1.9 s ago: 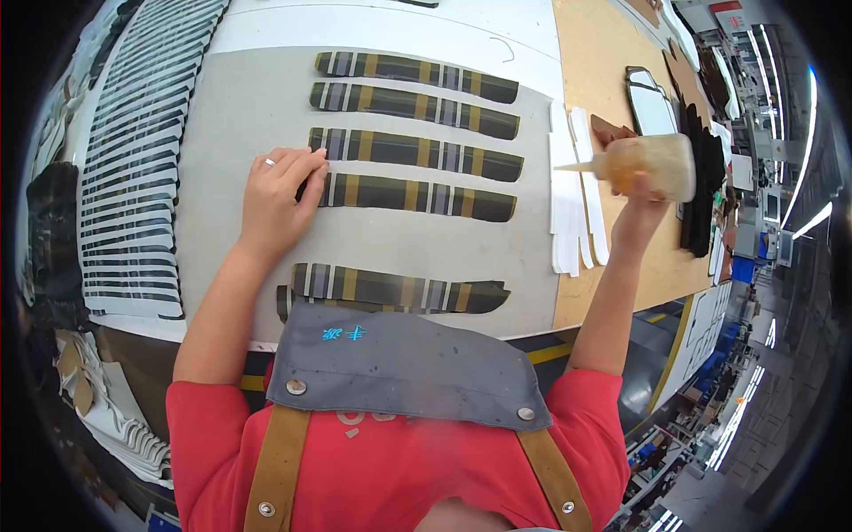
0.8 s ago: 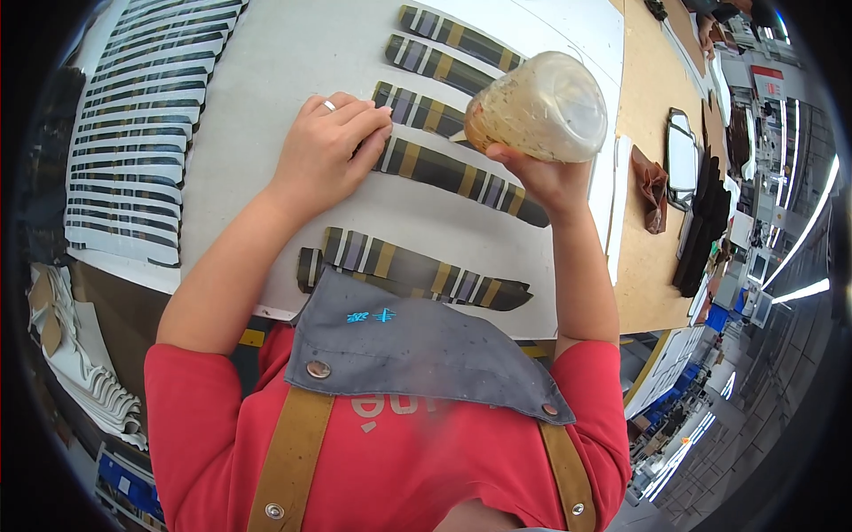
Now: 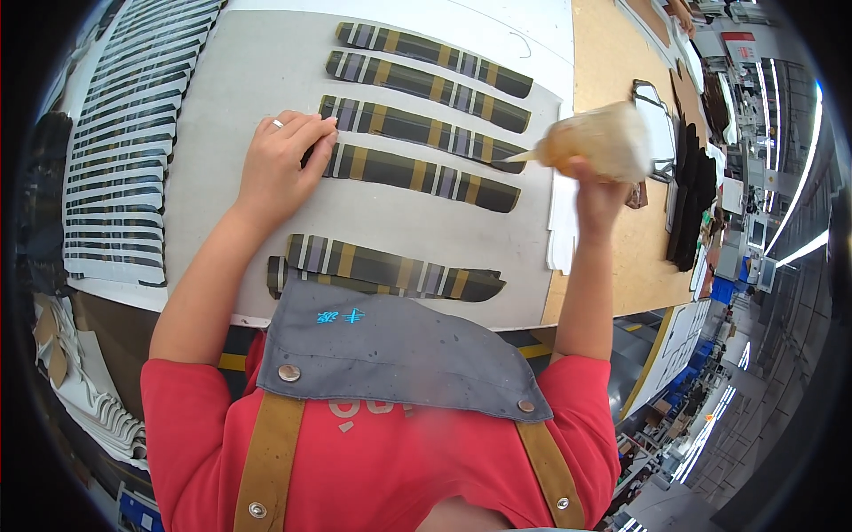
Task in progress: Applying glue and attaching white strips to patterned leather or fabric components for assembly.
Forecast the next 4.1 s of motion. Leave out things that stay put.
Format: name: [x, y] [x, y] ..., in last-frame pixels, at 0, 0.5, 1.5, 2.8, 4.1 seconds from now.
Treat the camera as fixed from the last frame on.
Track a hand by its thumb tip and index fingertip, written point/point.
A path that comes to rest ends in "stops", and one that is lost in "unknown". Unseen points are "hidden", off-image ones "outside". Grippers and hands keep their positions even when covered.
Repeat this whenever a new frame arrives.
glue squeeze bottle: [594, 144] [614, 102] [408, 113] [629, 205] [474, 153]
left hand: [325, 136]/[329, 128] [307, 189]/[322, 175] [307, 198]/[321, 185] [296, 191]/[307, 184] [301, 193]/[314, 186]
right hand: [568, 158]/[596, 128] [654, 117]/[618, 77] [372, 177]/[411, 85] [608, 204]/[636, 175] [423, 203]/[479, 116]

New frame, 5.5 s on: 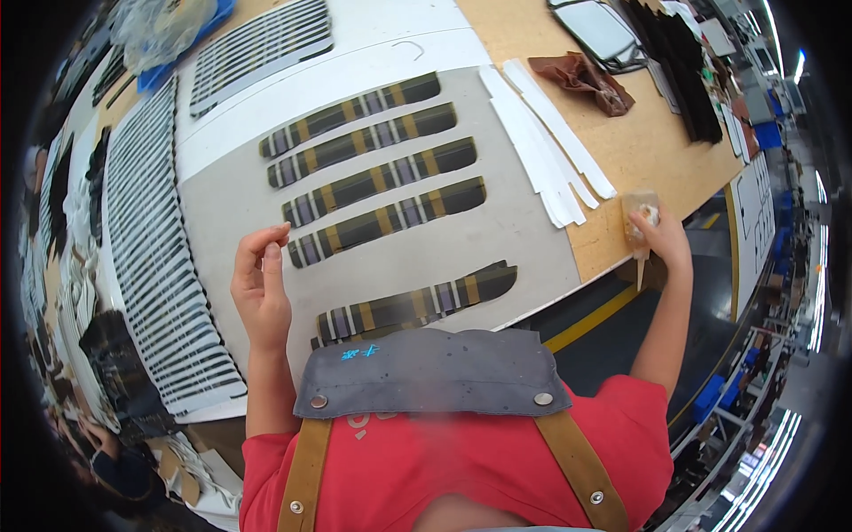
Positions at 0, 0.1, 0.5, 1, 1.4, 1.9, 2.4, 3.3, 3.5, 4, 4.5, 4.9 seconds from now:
white reinforcement strip: hidden hidden hidden [541, 155] [698, 213] [389, 205] [349, 240] [342, 242] [341, 239] [362, 232] stops
left hand: [272, 246]/[280, 230] [290, 234]/[300, 219] [449, 201]/[462, 174] [497, 147]/[508, 134] [506, 150]/[505, 140] [362, 189]/[370, 185] [324, 241]/[318, 235] [326, 246]/[319, 238] [339, 262]/[330, 244] [365, 281]/[353, 246] [359, 279]/[350, 247] [342, 270]/[337, 236]
right hand: [639, 212]/[656, 199] [636, 190]/[655, 178] [503, 133]/[518, 130] [510, 130]/[514, 132] [739, 202]/[736, 195] [421, 218]/[426, 183] [411, 210]/[425, 203] [413, 209]/[426, 205] [412, 210]/[424, 205] [474, 195]/[480, 176] [506, 178]/[505, 166] [411, 232]/[390, 221]

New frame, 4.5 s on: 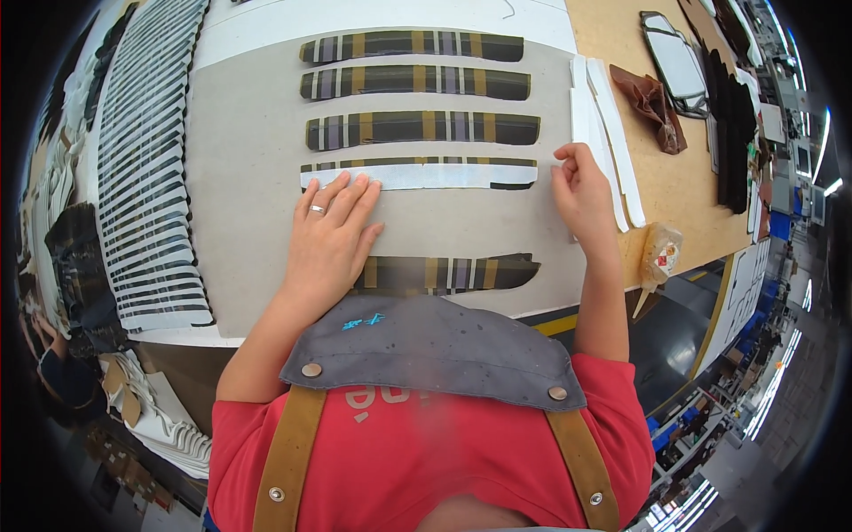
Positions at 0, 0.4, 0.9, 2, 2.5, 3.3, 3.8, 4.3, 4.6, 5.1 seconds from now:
white reinforcement strip: hidden hidden hidden hidden hidden hidden hidden [726, 300] [711, 186] [603, 183]
white reinforcement strip: hidden hidden hidden hidden hidden hidden hidden [726, 300] [711, 186] [603, 183]
white reinforcement strip: hidden hidden hidden hidden hidden hidden hidden [726, 300] [711, 186] [603, 183]
left hand: [372, 224]/[373, 186] [356, 209]/[364, 170] [333, 202]/[347, 172] [330, 208]/[342, 180] [334, 212]/[335, 192] [546, 168]/[565, 151] [543, 156]/[559, 148] [565, 163]/[568, 153] [636, 260]/[629, 238] [601, 238]/[563, 234]
right hand: [556, 169]/[560, 158] [447, 191]/[430, 172] [513, 200]/[492, 168] [520, 162]/[522, 147] [578, 141]/[586, 147] [576, 141]/[576, 148] [569, 143]/[575, 146] [757, 316]/[754, 304] [673, 227]/[684, 224] [604, 214]/[599, 201]

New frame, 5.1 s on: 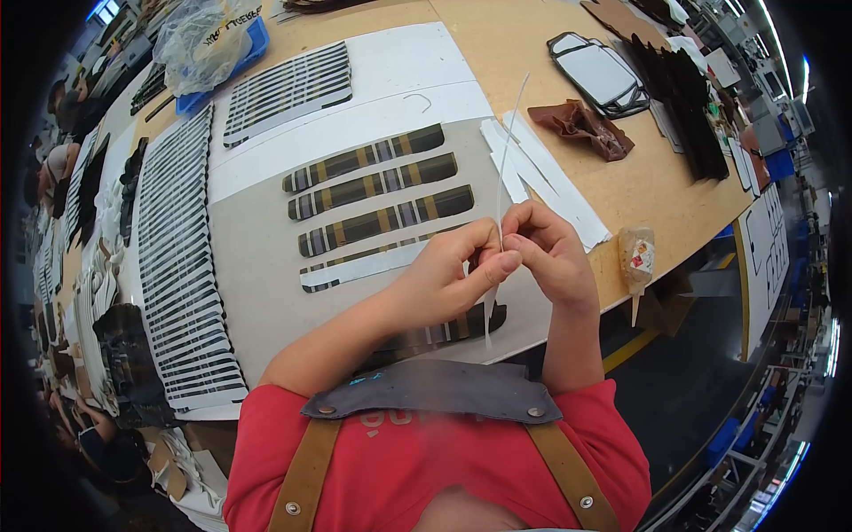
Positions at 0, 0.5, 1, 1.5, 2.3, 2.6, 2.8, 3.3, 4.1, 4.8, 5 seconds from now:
white reinforcement strip: [501, 219] [496, 223] [501, 220] [500, 230] [504, 290] [490, 330] [502, 332] [341, 357] [351, 332] [287, 237] [301, 244]
white reinforcement strip: [501, 219] [493, 222] [496, 219] [496, 230] [510, 257] [503, 281] [521, 274] [351, 288] [373, 272] [531, 217] [531, 217]
white reinforcement strip: [501, 219] [495, 222] [499, 219] [498, 230] [507, 276] [496, 310] [510, 308] [602, 240] [491, 182] stops
left hand: [514, 264]/[484, 272] [512, 266]/[476, 273] [508, 260]/[486, 272] [513, 274]/[482, 276] [516, 323]/[483, 326] [489, 343]/[481, 347] [491, 358]/[485, 352] [277, 319]/[288, 318] [326, 317]/[336, 304] [323, 237]/[321, 233] [320, 224]/[327, 212]
right hand: [508, 244]/[505, 235] [504, 241]/[498, 238] [507, 240]/[498, 242] [509, 248]/[497, 248] [513, 304]/[502, 311] [497, 347]/[483, 341] [494, 353]/[482, 325] [603, 246]/[589, 226] [386, 286]/[355, 287] [416, 261]/[403, 227] [387, 245]/[381, 242]

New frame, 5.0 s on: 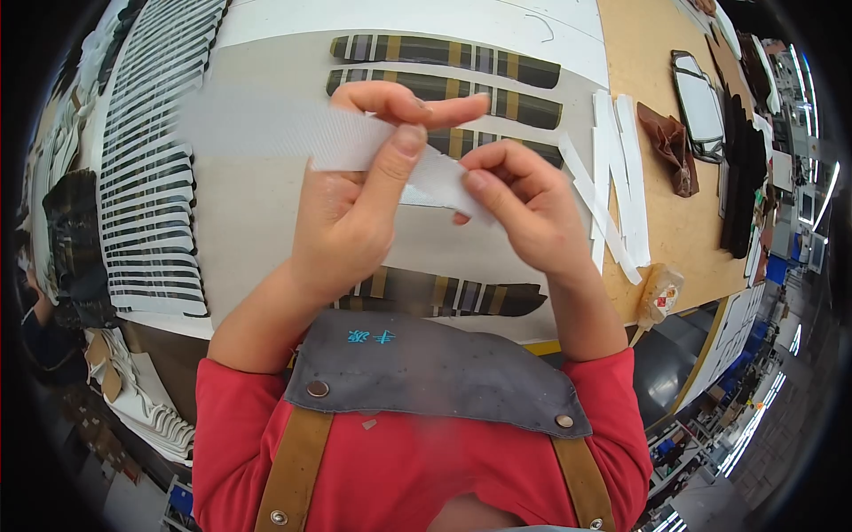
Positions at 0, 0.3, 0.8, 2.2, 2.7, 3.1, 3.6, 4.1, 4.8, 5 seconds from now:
white reinforcement strip: [353, 140] [430, 142] [420, 145] [443, 148] stops
white reinforcement strip: [599, 210] [599, 210] [599, 210] [599, 210] [599, 210] [599, 210] [580, 177] [584, 186] [577, 161] [579, 230]
left hand: [415, 129]/[432, 114] [365, 132]/[373, 121] [349, 137]/[350, 123] [414, 190]/[422, 153] [411, 191]/[421, 155] [414, 192]/[422, 154] [321, 110]/[333, 100] [384, 184]/[392, 150] [379, 155]/[387, 126] [428, 168]/[437, 139]
right hand: [469, 183]/[458, 174] [492, 145]/[496, 143] [477, 146]/[487, 147] [528, 154]/[543, 145] [546, 159]/[554, 151] [485, 181]/[471, 159] [592, 186]/[597, 165] [590, 173]/[596, 160] [574, 160]/[585, 144] [571, 156]/[577, 144]

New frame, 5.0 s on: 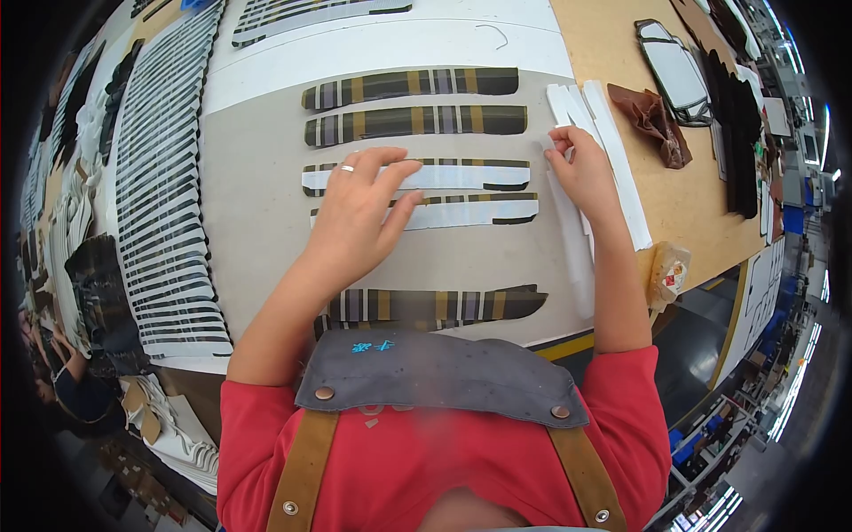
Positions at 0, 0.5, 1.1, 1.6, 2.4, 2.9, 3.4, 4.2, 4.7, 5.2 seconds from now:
white reinforcement strip: [572, 226] [471, 167] [391, 125] [397, 129] [398, 128] [424, 128] stops
white reinforcement strip: [584, 173] [584, 173] [584, 173] [584, 173] [584, 173] [584, 173] [584, 173] [584, 173] [584, 173] [621, 159]
left hand: [409, 196]/[411, 167] [472, 174]/[484, 168] [325, 127]/[322, 128] [337, 131]/[327, 126] [336, 133]/[328, 113] [411, 167]/[413, 135] [411, 166]/[415, 135] [324, 157]/[323, 134] [456, 152]/[465, 131] [549, 183]/[559, 167]
right hand: [551, 155]/[556, 142] [482, 176]/[481, 152] [451, 115]/[465, 120] [458, 117]/[465, 119] [458, 118]/[465, 119] [502, 119]/[512, 109] [542, 117]/[542, 110] [545, 129]/[548, 115] [574, 163]/[585, 163] [615, 160]/[609, 160]

